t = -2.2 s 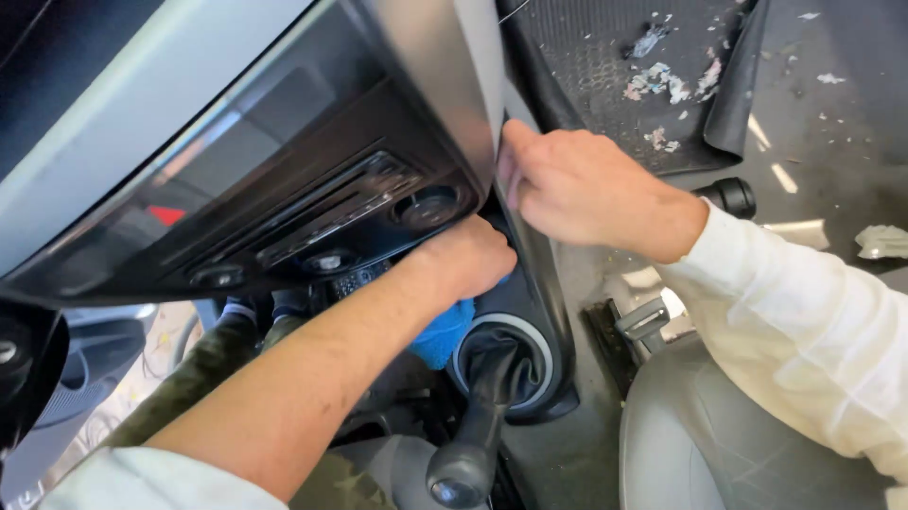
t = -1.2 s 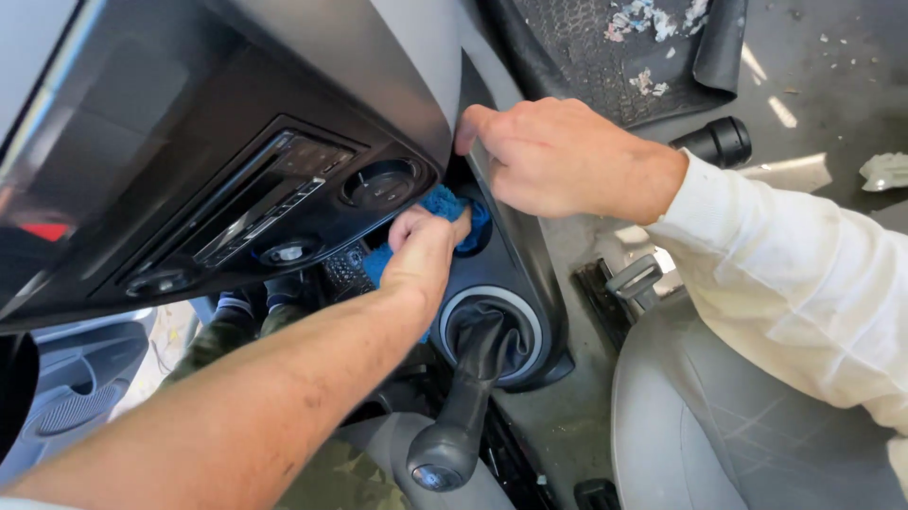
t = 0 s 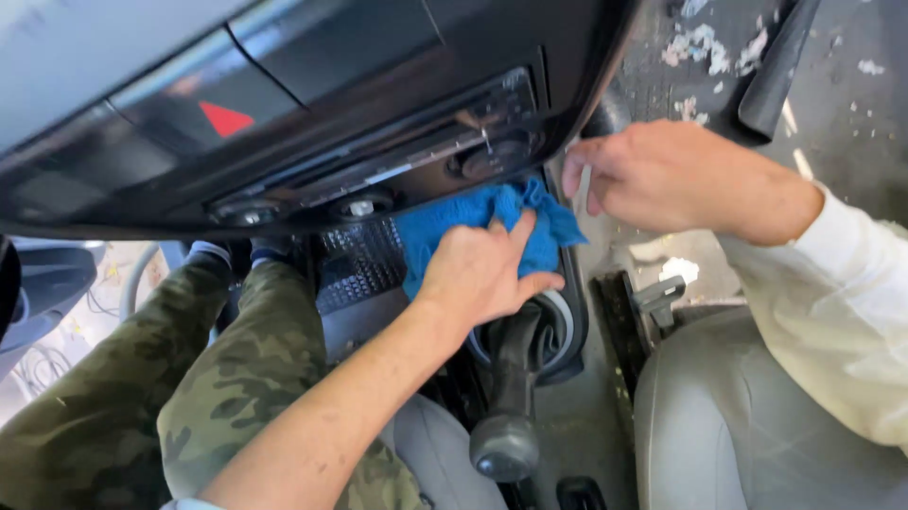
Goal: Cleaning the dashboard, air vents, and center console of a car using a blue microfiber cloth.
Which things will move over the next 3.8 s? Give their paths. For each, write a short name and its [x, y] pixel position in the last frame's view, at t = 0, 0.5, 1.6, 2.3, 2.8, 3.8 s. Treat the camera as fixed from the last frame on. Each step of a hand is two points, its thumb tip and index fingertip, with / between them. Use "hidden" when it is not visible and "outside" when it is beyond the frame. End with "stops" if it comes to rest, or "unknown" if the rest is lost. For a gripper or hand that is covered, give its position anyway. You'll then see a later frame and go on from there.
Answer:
blue microfiber cloth: [475, 229] [471, 230] [544, 250] [533, 218] [474, 243] [418, 237]
left hand: [559, 283]/[521, 214] [551, 231]/[517, 192] [534, 253]/[569, 238] [525, 227]/[543, 210] [453, 213]/[461, 161] [525, 183]/[511, 143]
right hand: [596, 197]/[571, 190] [589, 187]/[566, 174] [613, 163]/[587, 168] [607, 147]/[589, 144] [603, 152]/[582, 154] [611, 131]/[579, 137]

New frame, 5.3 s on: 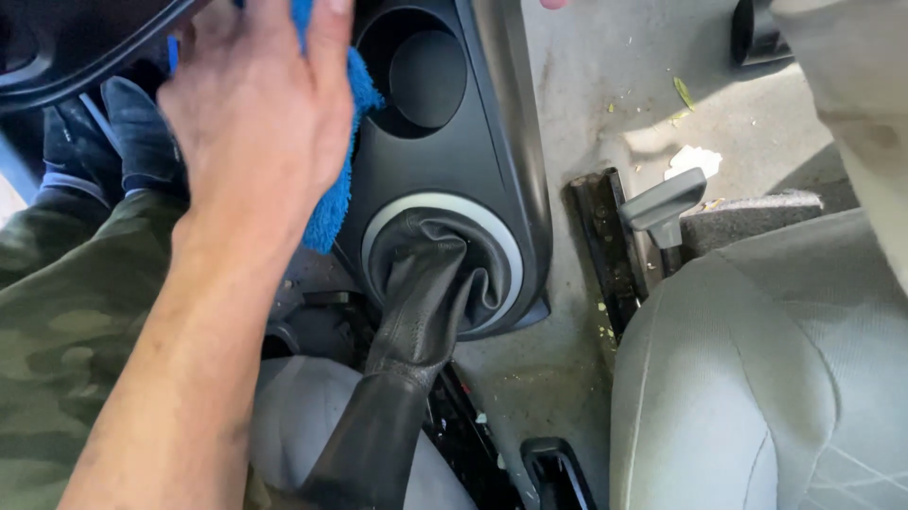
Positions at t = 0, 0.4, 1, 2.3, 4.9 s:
blue microfiber cloth: [338, 156] [337, 168] [352, 100] [212, 163] outside
left hand: [314, 25]/[279, 10] outside/[288, 19] [393, 57]/outside [391, 39]/outside outside

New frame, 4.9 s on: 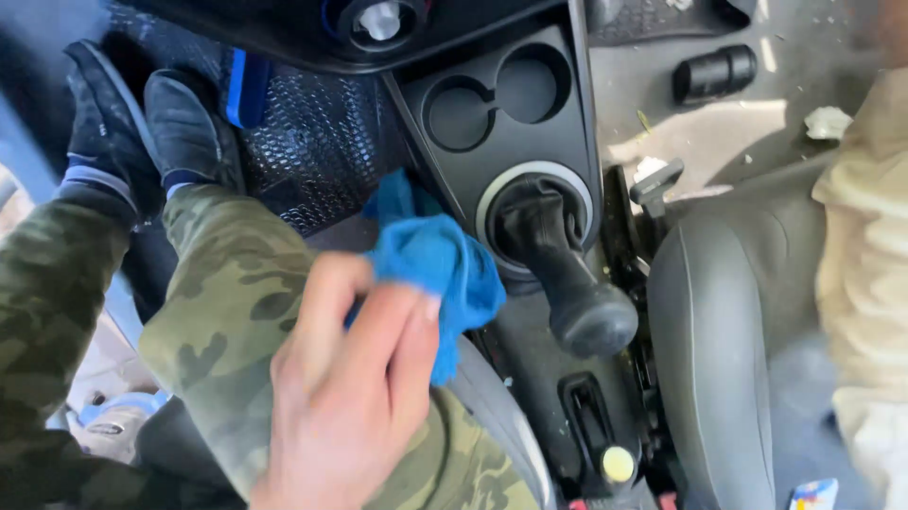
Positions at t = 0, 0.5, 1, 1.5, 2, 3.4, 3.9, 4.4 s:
blue microfiber cloth: [433, 269] outside [637, 408] [552, 264] [627, 295] [611, 346] [565, 251] [577, 248]

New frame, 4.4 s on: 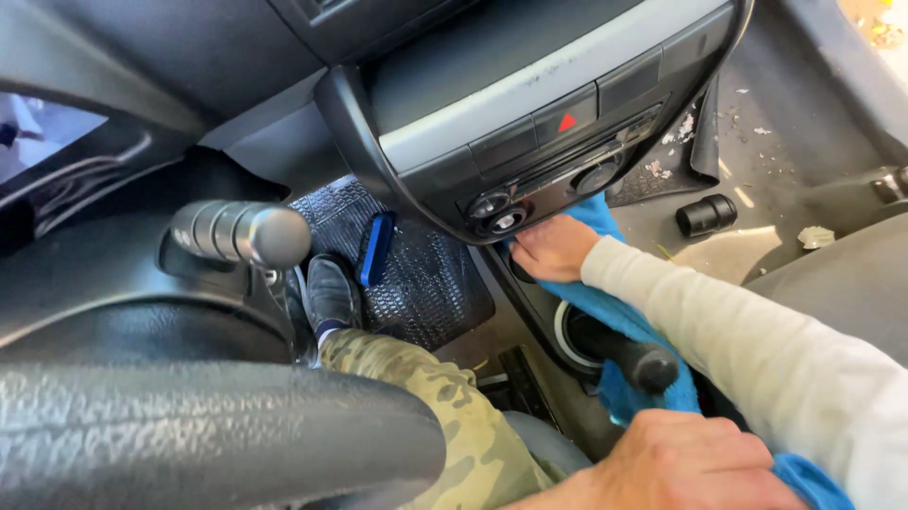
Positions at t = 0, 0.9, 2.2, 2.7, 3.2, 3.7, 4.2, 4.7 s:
blue microfiber cloth: [631, 333] [641, 335] [588, 338] [573, 326] [568, 333] [566, 299] [604, 304] [612, 339]
right hand: [511, 249]/[509, 234] [577, 260]/[565, 222] unknown

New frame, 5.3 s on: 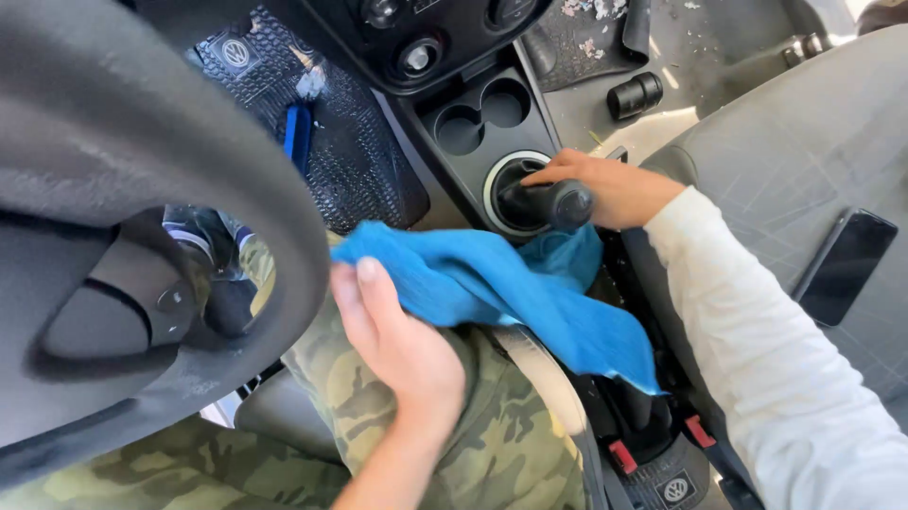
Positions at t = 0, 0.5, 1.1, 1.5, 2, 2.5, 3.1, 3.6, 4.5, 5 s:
blue microfiber cloth: [497, 290] [500, 240] [496, 262] [516, 262] [539, 258] [535, 222] [506, 185] [483, 173] [565, 138] [545, 133]
left hand: [363, 262]/[386, 250] [510, 162]/[520, 148] [463, 160]/[464, 148] [488, 207]/[490, 205] [528, 229]/[541, 218] [513, 268]/[518, 253] [495, 180]/[510, 141] [488, 167]/[465, 176] [565, 169]/[572, 172] [560, 176]/[564, 175]
right hand: [570, 195]/[528, 164] [563, 168]/[535, 162] [542, 220]/[562, 192] [548, 227]/[554, 213] [543, 224]/[548, 230] [539, 219]/[545, 228] [533, 253]/[538, 260] [541, 244]/[552, 253] [542, 238]/[551, 251] [540, 236]/[552, 248]

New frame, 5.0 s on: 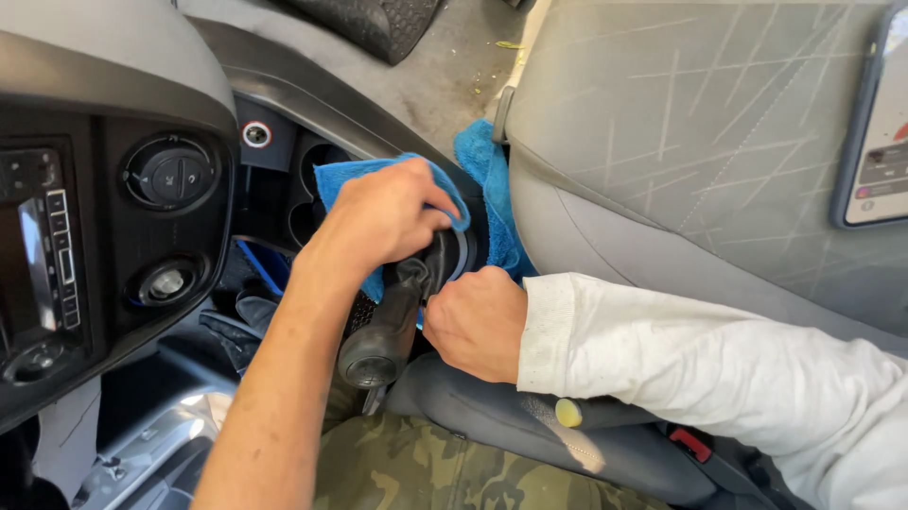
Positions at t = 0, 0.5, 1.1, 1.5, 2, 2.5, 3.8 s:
blue microfiber cloth: [390, 191] [383, 202] [365, 266] [500, 193] [372, 290] [396, 298] [166, 386]
left hand: [441, 222]/[447, 213] [405, 215]/[409, 209] [367, 234]/[365, 223] [457, 307]/[460, 307] [352, 218]/[326, 194] [347, 262]/[335, 258] [79, 353]/[13, 363]
right hand: [438, 335]/[463, 333] [439, 337]/[464, 337] [446, 347]/[461, 340] [464, 331]/[488, 327] [320, 134]/[363, 151] [295, 190]/[335, 203] outside/[246, 60]

